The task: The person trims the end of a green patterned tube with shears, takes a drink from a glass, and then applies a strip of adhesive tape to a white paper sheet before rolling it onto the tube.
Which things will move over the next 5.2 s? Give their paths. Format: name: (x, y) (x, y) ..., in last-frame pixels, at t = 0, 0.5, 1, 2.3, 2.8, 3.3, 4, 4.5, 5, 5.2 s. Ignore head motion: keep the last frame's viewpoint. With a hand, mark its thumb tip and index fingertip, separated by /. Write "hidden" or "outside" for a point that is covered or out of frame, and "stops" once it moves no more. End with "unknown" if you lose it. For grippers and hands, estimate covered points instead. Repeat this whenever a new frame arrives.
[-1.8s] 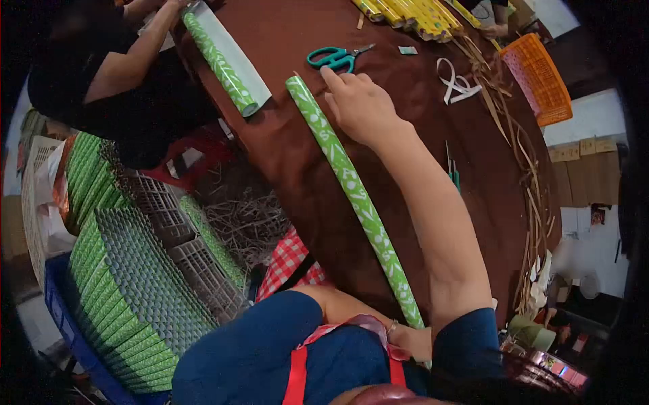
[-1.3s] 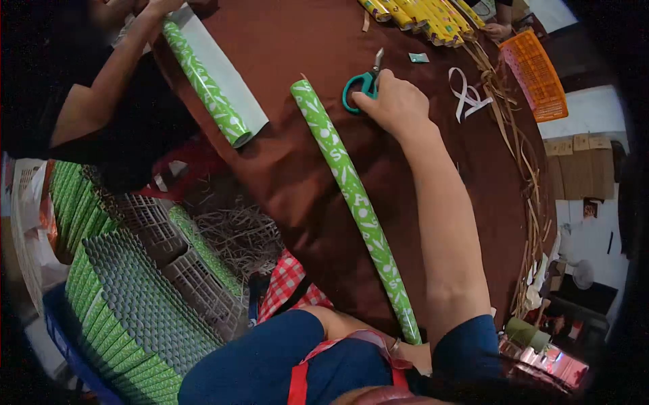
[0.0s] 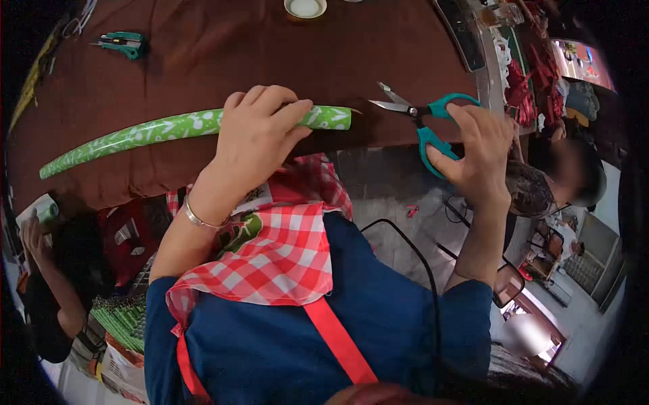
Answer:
green patterned paper tube: (195, 124) (201, 124) hidden (195, 124) (202, 122) (199, 123) (195, 124) (175, 131) (164, 133) (160, 133)
teal-handled shears: (424, 115) (392, 126) (385, 121) (385, 120) (406, 109) (401, 113) (396, 112) (371, 107) (342, 109) (374, 97)
right hand: (431, 147)/(448, 108) (411, 152)/(411, 114) (405, 148)/(403, 111) (407, 146)/(406, 115) (417, 135)/(424, 105) (411, 138)/(419, 110) (411, 138)/(418, 110) (392, 135)/(391, 94) (378, 133)/(368, 92) (417, 123)/(415, 81)

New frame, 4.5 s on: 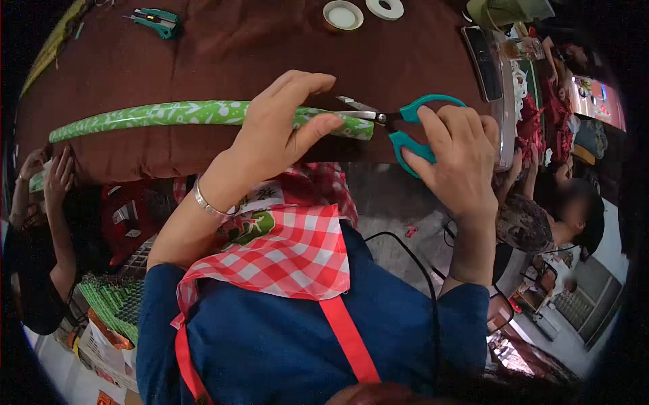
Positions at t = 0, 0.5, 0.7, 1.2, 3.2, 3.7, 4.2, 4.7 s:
green patterned paper tube: (207, 112) (193, 113) (188, 113) (199, 113) hidden (209, 111) stops
teal-handled shears: (400, 122) (380, 119) (411, 114) (410, 142) (398, 136) stops
left hand: (340, 123)/(330, 85) (342, 102)/(322, 106) (327, 91)/(304, 101) (316, 105)/(311, 97) unknown
right hand: (414, 152)/(420, 112) (403, 147)/(402, 107) (439, 143)/(444, 103) (428, 171)/(434, 131) (419, 160)/(420, 127) (420, 159)/(419, 124) (418, 160)/(420, 122) (414, 159)/(417, 123)

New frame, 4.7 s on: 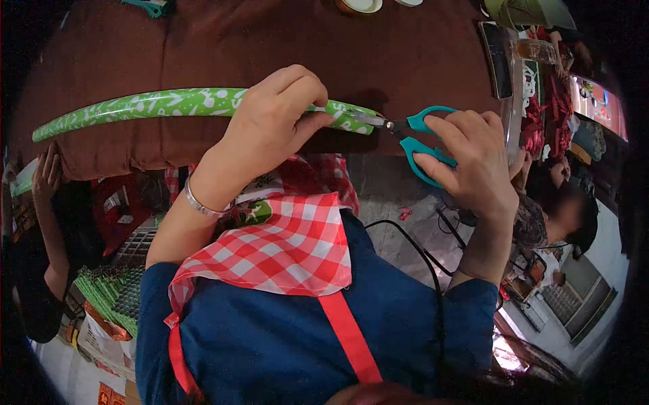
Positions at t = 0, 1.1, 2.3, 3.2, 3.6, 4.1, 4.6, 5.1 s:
green patterned paper tube: (201, 102) (202, 102) (104, 102) (182, 102) (188, 101) (189, 105) stops
teal-handled shears: (406, 130) (415, 123) (71, 64) (79, 56) stops
left hand: (322, 117)/(316, 102) (321, 118)/(316, 100) (329, 121)/(348, 86) (324, 133)/(322, 116) (326, 130)/(322, 115) (323, 134)/(319, 125) stops
right hand: (425, 159)/(432, 122) (431, 152)/(439, 120) (75, 68)/(79, 55) (372, 121)/(375, 101) (369, 134)/(372, 107) (351, 123)/(355, 109) (348, 122)/(355, 110) (358, 122)/(360, 109)

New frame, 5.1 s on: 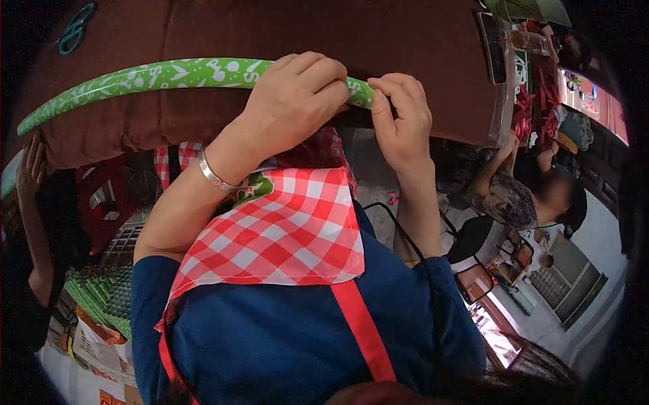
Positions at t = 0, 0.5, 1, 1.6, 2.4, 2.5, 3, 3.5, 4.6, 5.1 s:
right hand: (371, 95)/(372, 83) (366, 93)/(371, 83) (368, 116)/(362, 87) (376, 117)/(379, 101) (372, 100)/(373, 97) (375, 103)/(375, 98) (390, 104)/(389, 95) (369, 96)/(375, 79) (371, 99)/(370, 84) (371, 111)/(363, 85)

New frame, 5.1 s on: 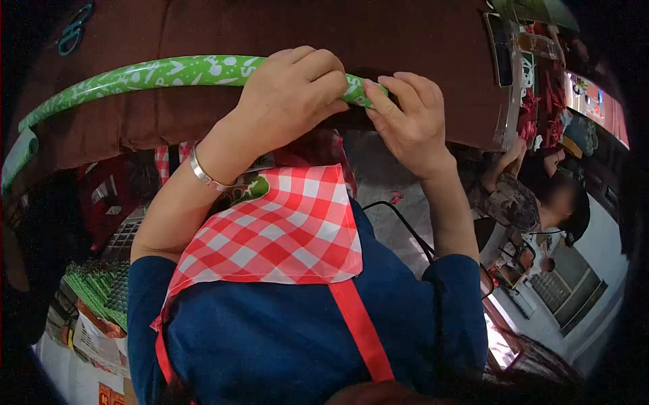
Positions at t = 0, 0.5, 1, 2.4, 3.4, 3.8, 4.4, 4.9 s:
green patterned paper tube: (199, 71) (208, 69) stops
right hand: (372, 113)/(364, 86) (374, 117)/(371, 85) (373, 117)/(364, 89) (375, 124)/(383, 93) (376, 112)/(373, 90) stops

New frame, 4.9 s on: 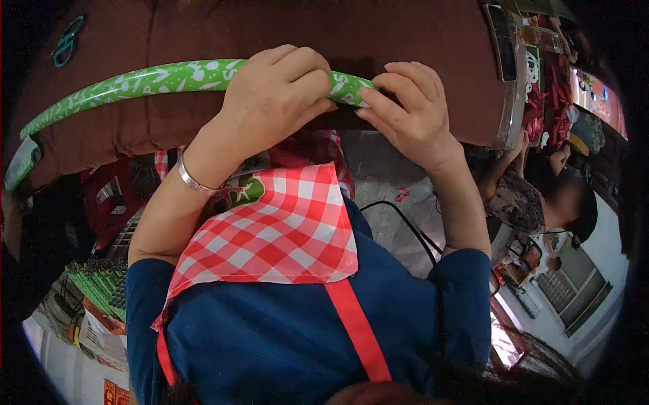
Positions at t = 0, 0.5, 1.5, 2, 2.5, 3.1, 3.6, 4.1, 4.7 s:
green patterned paper tube: (195, 75) (193, 76) (195, 78) (194, 78) (195, 77) (196, 77) (189, 78) (180, 80) (166, 79)
right hand: (367, 111)/(364, 93) (367, 112)/(367, 94) (360, 114)/(361, 95) (366, 115)/(370, 102) (371, 117)/(373, 97) (389, 114)/(406, 118) (343, 61)/(352, 37) (408, 84)/(417, 64) (389, 78)/(403, 53)

